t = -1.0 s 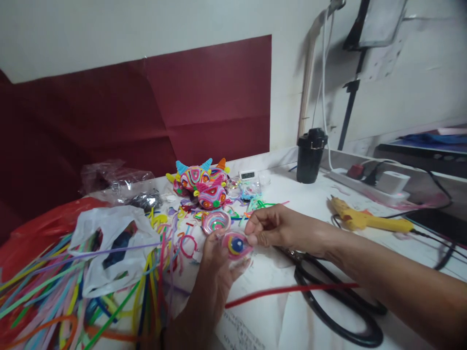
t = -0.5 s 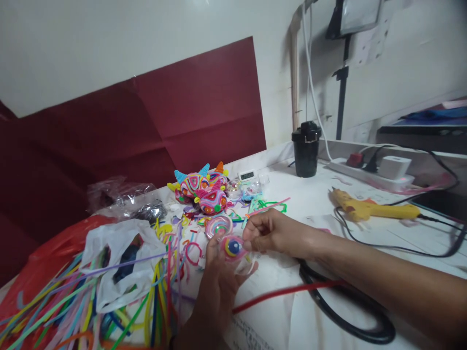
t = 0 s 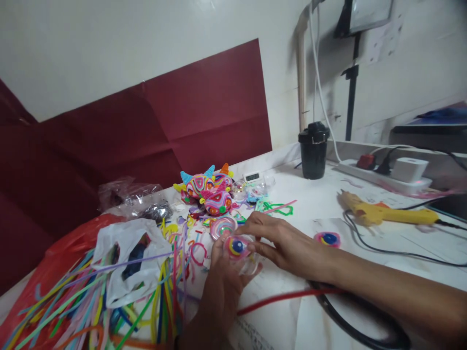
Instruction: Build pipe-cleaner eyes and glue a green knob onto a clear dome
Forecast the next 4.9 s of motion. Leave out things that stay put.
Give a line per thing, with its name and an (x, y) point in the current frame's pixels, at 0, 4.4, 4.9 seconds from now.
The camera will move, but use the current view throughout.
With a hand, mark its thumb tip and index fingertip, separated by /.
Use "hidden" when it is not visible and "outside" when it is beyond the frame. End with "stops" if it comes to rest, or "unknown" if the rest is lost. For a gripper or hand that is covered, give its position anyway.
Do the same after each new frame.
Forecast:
long red pipe cleaner: (290, 295) (319, 298) (314, 299)
right hand: (250, 243)/(234, 238) (249, 277)/(241, 281) (250, 278)/(242, 282)

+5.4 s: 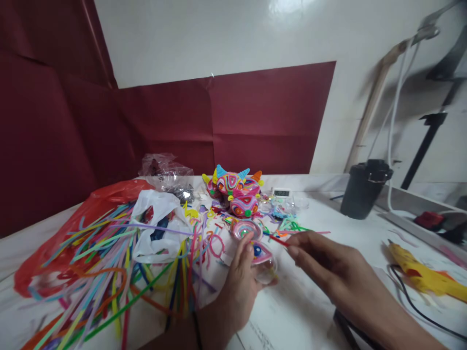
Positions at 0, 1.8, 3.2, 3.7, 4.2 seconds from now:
long red pipe cleaner: (283, 243) (299, 204) hidden hidden hidden
colorful pipe-cleaner ornament with blue and yellow spikes: (228, 183) (228, 183) (226, 189) (223, 189) (217, 195)
right hand: (288, 247)/(286, 253) (246, 207)/(244, 198) (243, 197)/(239, 190) (244, 198)/(240, 190) (249, 210)/(235, 188)

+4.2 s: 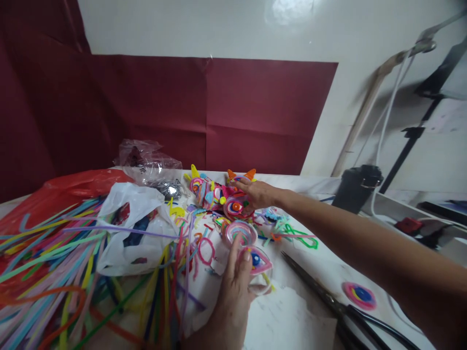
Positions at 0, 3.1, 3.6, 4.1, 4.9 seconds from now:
pink pipe-cleaner eye with blue bead: (257, 260) hidden hidden (248, 253) hidden
right hand: (243, 211)/(229, 186) (258, 293)/(258, 306) (258, 294)/(258, 307) (262, 293)/(261, 307) (259, 292)/(260, 303)

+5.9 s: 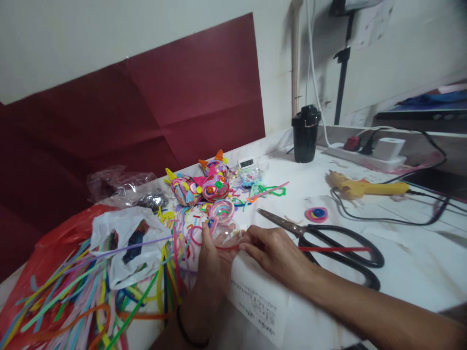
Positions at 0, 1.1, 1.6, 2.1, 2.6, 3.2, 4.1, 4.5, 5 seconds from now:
pink pipe-cleaner eye with blue bead: (212, 227) hidden hidden (217, 223) (229, 227) (242, 240) (248, 245) (248, 244) (245, 240)
clear plastic dome: (226, 235) (226, 233) (228, 235) (231, 235) (232, 236) (233, 231) (241, 232) (243, 233) (247, 244)
long red pipe cleaner: (302, 249) (309, 234) (307, 230) (306, 233) (269, 271) (274, 265) stops
left hand: (209, 222)/(230, 216) (211, 217)/(223, 212) (211, 218)/(224, 210) (212, 217)/(230, 215) (217, 219)/(223, 214) (231, 234)/(222, 210) (239, 237)/(232, 212) (238, 236)/(236, 215) (233, 227)/(236, 216)
right hand: (244, 244)/(248, 250) (249, 240)/(250, 244) (249, 240)/(252, 243) (254, 244)/(256, 255) (272, 268)/(276, 284) (257, 258)/(262, 257) (254, 243)/(269, 256) (255, 242)/(272, 253) (255, 254)/(253, 225)

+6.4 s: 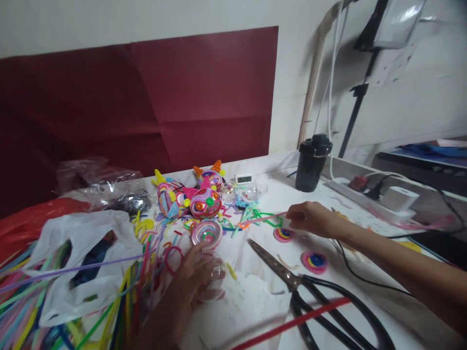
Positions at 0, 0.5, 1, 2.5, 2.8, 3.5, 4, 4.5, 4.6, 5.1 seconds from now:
clear plastic dome: (211, 278) (204, 267) (197, 269) (202, 269) stops
bent green pipe cleaner: (263, 217) (259, 213) (257, 197) (289, 340) (298, 349) outside (324, 333) (329, 324) (333, 327) (320, 323)
left hand: (214, 258)/(208, 244) (215, 267)/(204, 246) (204, 256)/(201, 245) outside outside (339, 349)/outside (316, 341)/(301, 345) (314, 332)/(298, 338) (324, 341)/(300, 342) (301, 316)/(302, 337)
right hand: (288, 223)/(289, 222) (254, 212)/(255, 208) (258, 193)/(256, 192) unknown

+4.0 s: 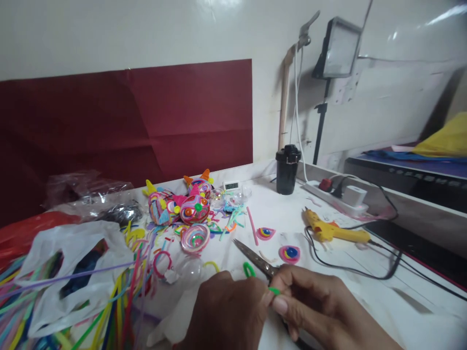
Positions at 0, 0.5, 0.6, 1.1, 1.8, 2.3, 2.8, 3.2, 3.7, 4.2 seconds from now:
bent green pipe cleaner: (270, 288) (274, 283) (276, 285) (270, 285) (274, 296) (268, 309) (265, 318) (260, 323) (257, 309) (268, 302)
left hand: (265, 295)/(262, 308) (266, 292)/(262, 305) (271, 295)/(264, 309) (263, 287)/(265, 304) (269, 290)/(263, 317) (264, 281)/(265, 302) (264, 279)/(262, 304) (262, 281)/(259, 307) (258, 270)/(256, 292) (258, 267)/(256, 289)
right hand: (270, 295)/(277, 312) (282, 279)/(281, 294) (280, 279)/(280, 291) (275, 284)/(275, 289) (287, 293)/(294, 310) (273, 276)/(271, 289) (277, 280)/(274, 291) (275, 282)/(270, 292) (264, 273)/(272, 287) (260, 266)/(264, 271)

